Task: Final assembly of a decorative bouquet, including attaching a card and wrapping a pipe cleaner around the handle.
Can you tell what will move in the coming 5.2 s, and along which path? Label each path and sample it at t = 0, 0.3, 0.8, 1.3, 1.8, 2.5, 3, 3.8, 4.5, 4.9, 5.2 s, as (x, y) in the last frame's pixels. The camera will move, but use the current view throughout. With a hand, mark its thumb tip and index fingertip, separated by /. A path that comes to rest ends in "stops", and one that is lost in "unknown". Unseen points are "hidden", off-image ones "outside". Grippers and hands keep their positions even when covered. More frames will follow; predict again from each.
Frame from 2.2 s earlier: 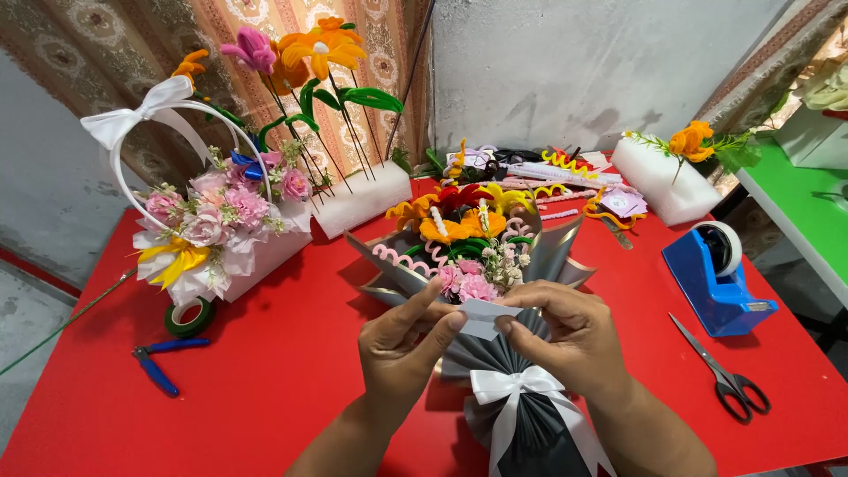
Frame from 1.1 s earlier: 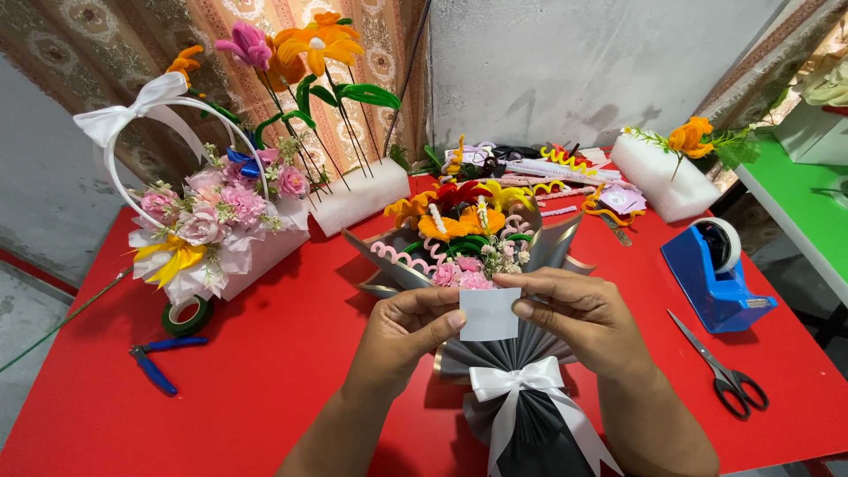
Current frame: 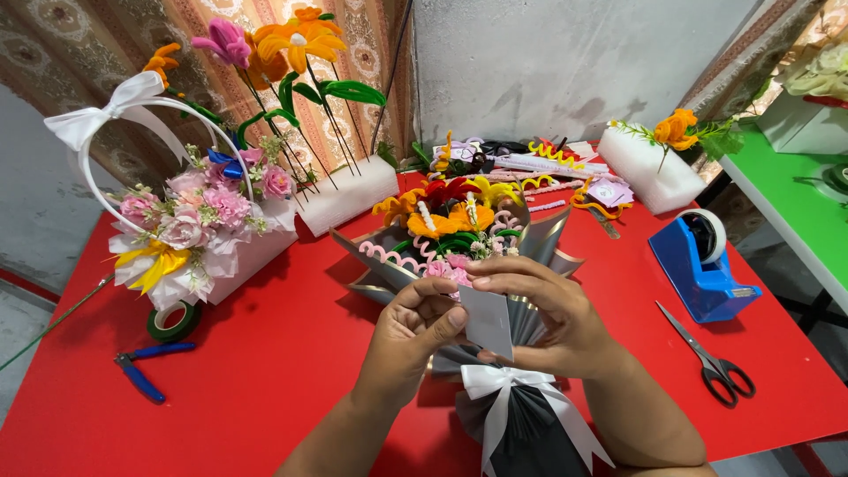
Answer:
small pink and white card: (486, 322) (487, 324) (496, 322) (495, 337) (487, 339) (491, 343) (492, 345) (485, 350) (490, 343) (481, 352) (486, 351)
left hand: (461, 316)/(455, 291) (450, 304)/(447, 267) (413, 309)/(407, 292) (455, 345)/(480, 323) (455, 363)/(485, 343) (457, 358)/(488, 342) (449, 357)/(485, 338) (470, 392)/(475, 389) (472, 392)/(477, 392) (469, 393)/(474, 393) (472, 393)/(477, 385)
right hand: (480, 361)/(479, 286) (481, 353)/(487, 287) (516, 343)/(485, 297) (511, 355)/(485, 317) (505, 363)/(486, 326) (511, 351)/(491, 327) (532, 328)/(524, 311) (498, 366)/(485, 337) (491, 349)/(489, 331) (494, 362)/(486, 337) (498, 360)/(485, 340)

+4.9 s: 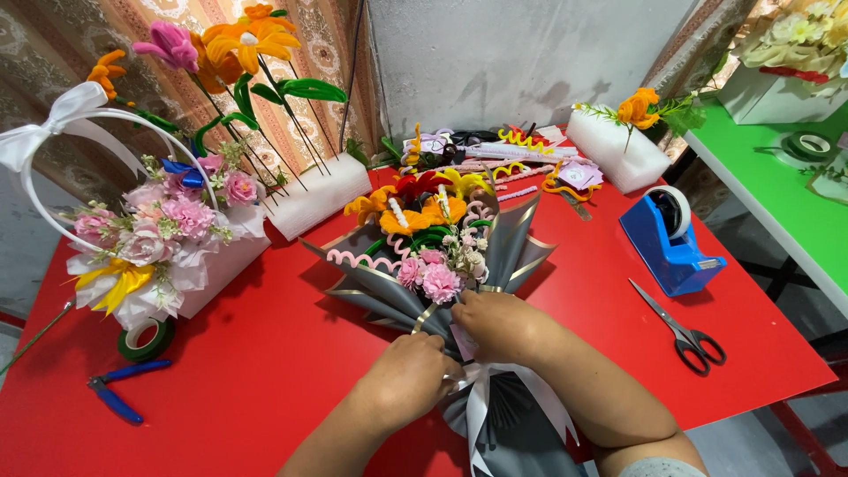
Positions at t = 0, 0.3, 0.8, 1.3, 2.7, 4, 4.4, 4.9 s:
yellow pipe cleaner: (507, 168) (507, 168) (507, 168) (507, 168) (506, 174) (455, 336) (458, 394) (488, 363)
left hand: (454, 382)/(460, 382) (456, 382)/(461, 374) (421, 329)/(431, 299) (362, 334)/(338, 311) (362, 331)/(357, 315) (436, 379)/(449, 361) (476, 422)/(462, 354) (437, 387)/(434, 390)
right hand: (477, 350)/(467, 326) (481, 347)/(467, 328) (591, 208)/(591, 204) (572, 254)/(571, 247) (516, 192)/(506, 182) (509, 348)/(492, 321) (492, 385)/(451, 360) (564, 334)/(529, 334)

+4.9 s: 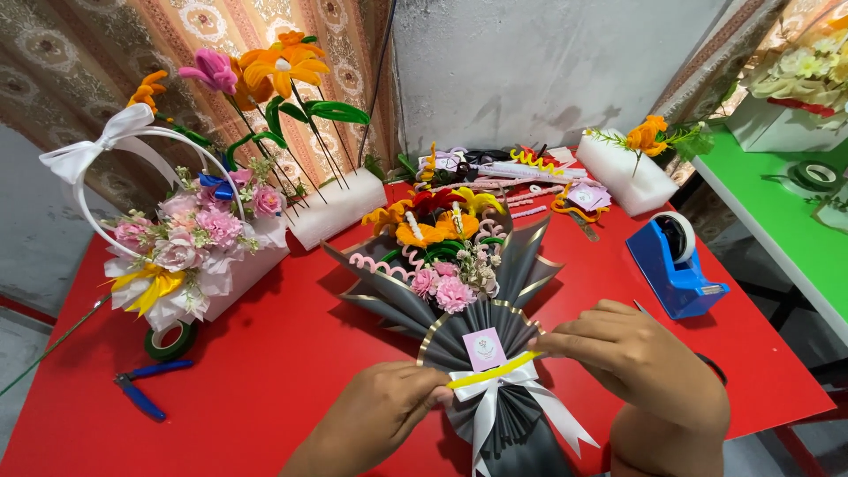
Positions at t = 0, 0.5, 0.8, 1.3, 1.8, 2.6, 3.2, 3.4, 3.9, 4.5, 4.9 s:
yellow pipe cleaner: (497, 371) (537, 326) (548, 348) (497, 429) (498, 419) (521, 313) (598, 337) (590, 336) (600, 341) (620, 332) (612, 331)
blue-handled pliers: (142, 382) (142, 382) (142, 382) (142, 382) (142, 382) (142, 382) (142, 382) (142, 382) (142, 382) (142, 382) (162, 376)
left hand: (447, 392)/(443, 395) (473, 385)/(458, 396) (477, 444)/(438, 441) (421, 474)/(377, 461) outside/(342, 468) (426, 367)/(421, 358) (466, 405)/(461, 392) (459, 406)/(452, 396) (423, 403)/(433, 386) (182, 372)/(170, 350) (178, 377)/(183, 364)
right hand: (567, 348)/(535, 346) (488, 378)/(469, 369) (499, 424)/(503, 425) (588, 408)/(576, 399) (637, 373)/(614, 379) (560, 330)/(550, 260) (500, 417)/(491, 390) (505, 406)/(489, 395) (521, 402)/(490, 396) (542, 384)/(504, 373) (541, 387)/(501, 365)

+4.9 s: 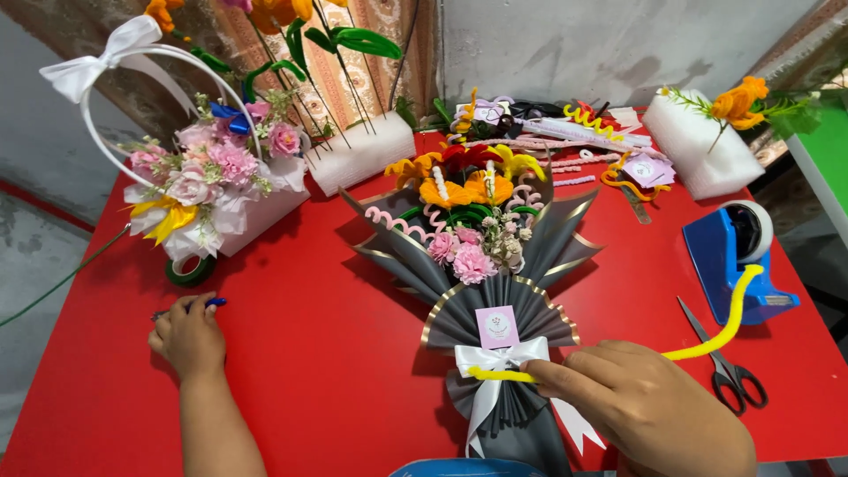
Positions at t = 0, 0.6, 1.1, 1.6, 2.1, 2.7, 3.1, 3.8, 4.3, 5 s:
yellow pipe cleaner: (673, 355) (612, 311) (491, 332) (474, 323) (481, 315) (467, 324) (473, 346) (485, 351) (478, 339) (481, 354)
blue-handled pliers: (189, 309) (246, 305) (348, 323) (429, 319) (435, 313) (427, 310) (438, 326) (455, 334) (445, 324) (452, 333)
left hand: (207, 309)/(212, 297) (233, 283)/(226, 276) (338, 256)/(347, 232) (467, 350)/(430, 250) (453, 307)/(451, 270) (455, 322)/(435, 286) (464, 351)/(456, 303) (479, 360)/(485, 320) (471, 346)/(474, 298) (475, 361)/(475, 314)
right hand: (569, 392)/(528, 362) (565, 358)/(534, 339) (513, 336)/(503, 314) (490, 325)/(491, 309) (498, 323)/(503, 320) (484, 342)/(480, 330) (492, 354)/(468, 330) (528, 326)/(508, 324) (521, 331)/(503, 321) (510, 340)/(494, 336)

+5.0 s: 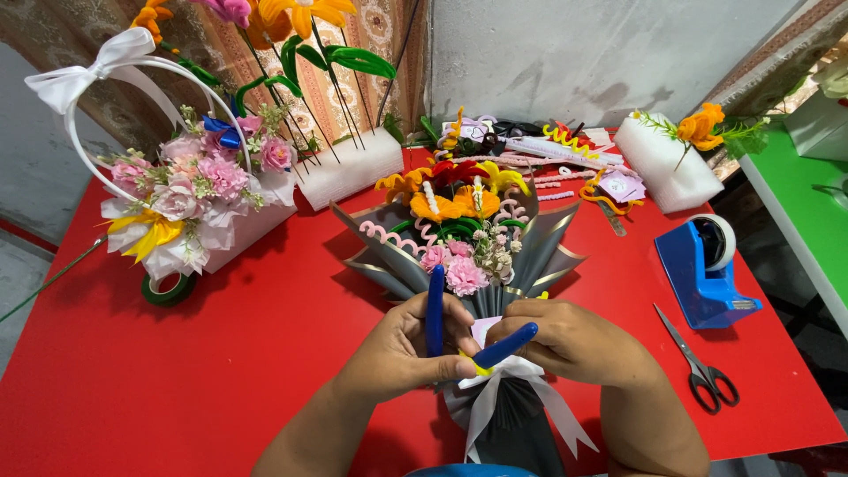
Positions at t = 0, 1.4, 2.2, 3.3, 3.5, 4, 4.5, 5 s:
yellow pipe cleaner: (477, 364) (503, 369) (487, 330) (483, 372) (487, 385) (477, 350) (471, 335) (479, 380)
blue-handled pliers: (462, 342) (469, 354) (463, 325) (460, 356) (469, 372) (456, 339) (447, 331) (455, 362)
left hand: (473, 371)/(471, 324) (485, 378)/(476, 346) (488, 342)/(481, 318) (482, 383)/(434, 365) (489, 400)/(484, 384) (490, 357)/(483, 337) (470, 342)/(457, 338) (478, 394)/(437, 374)
right hand: (505, 349)/(488, 346) (510, 333)/(495, 331) (494, 343)/(494, 331) (498, 359)/(485, 355) (490, 355)/(487, 348) (490, 350)/(480, 340) (492, 360)/(494, 348) (494, 359)/(486, 348)

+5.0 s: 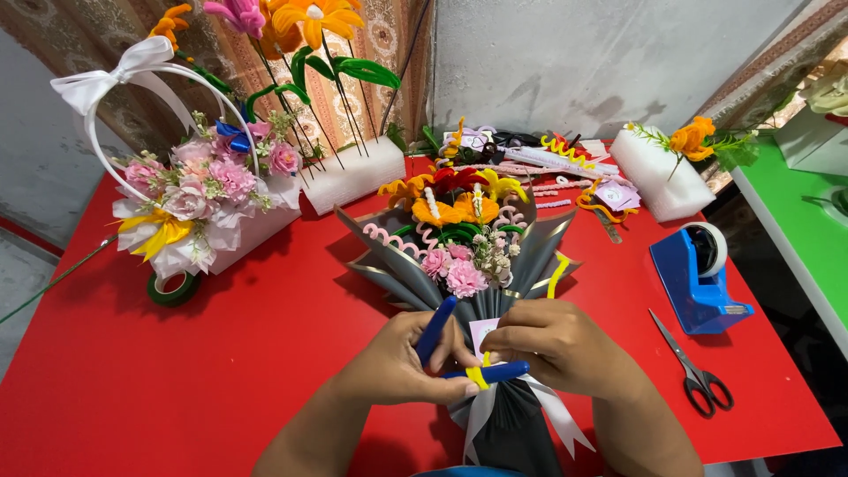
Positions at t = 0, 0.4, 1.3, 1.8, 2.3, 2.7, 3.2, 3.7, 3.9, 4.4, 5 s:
yellow pipe cleaner: (477, 376) (481, 355) (485, 393) (471, 326) (484, 390) (478, 341) (478, 364) (482, 364) (478, 345) (475, 321) (480, 376)
blue-handled pliers: (454, 359) (457, 342) (465, 369) (442, 326) (461, 368) (453, 331) (441, 351) (458, 354) (456, 342) (438, 336) (445, 352)
left hand: (476, 390)/(437, 370) (481, 370)/(456, 358) (481, 405)/(446, 384) (470, 337)/(467, 318) (477, 401)/(490, 375) (477, 353)/(450, 352) (469, 380)/(427, 359) (468, 374)/(458, 368) (474, 348)/(463, 345) (474, 341)/(435, 344) (471, 388)/(446, 357)
right hand: (492, 356)/(485, 346) (503, 340)/(498, 335) (496, 353)/(490, 344) (500, 349)/(497, 331) (502, 361)/(485, 350) (505, 346)/(500, 335) (514, 359)/(501, 348) (497, 350)/(501, 340) (501, 349)/(489, 332) (499, 336)/(499, 322) (500, 384)/(494, 364)

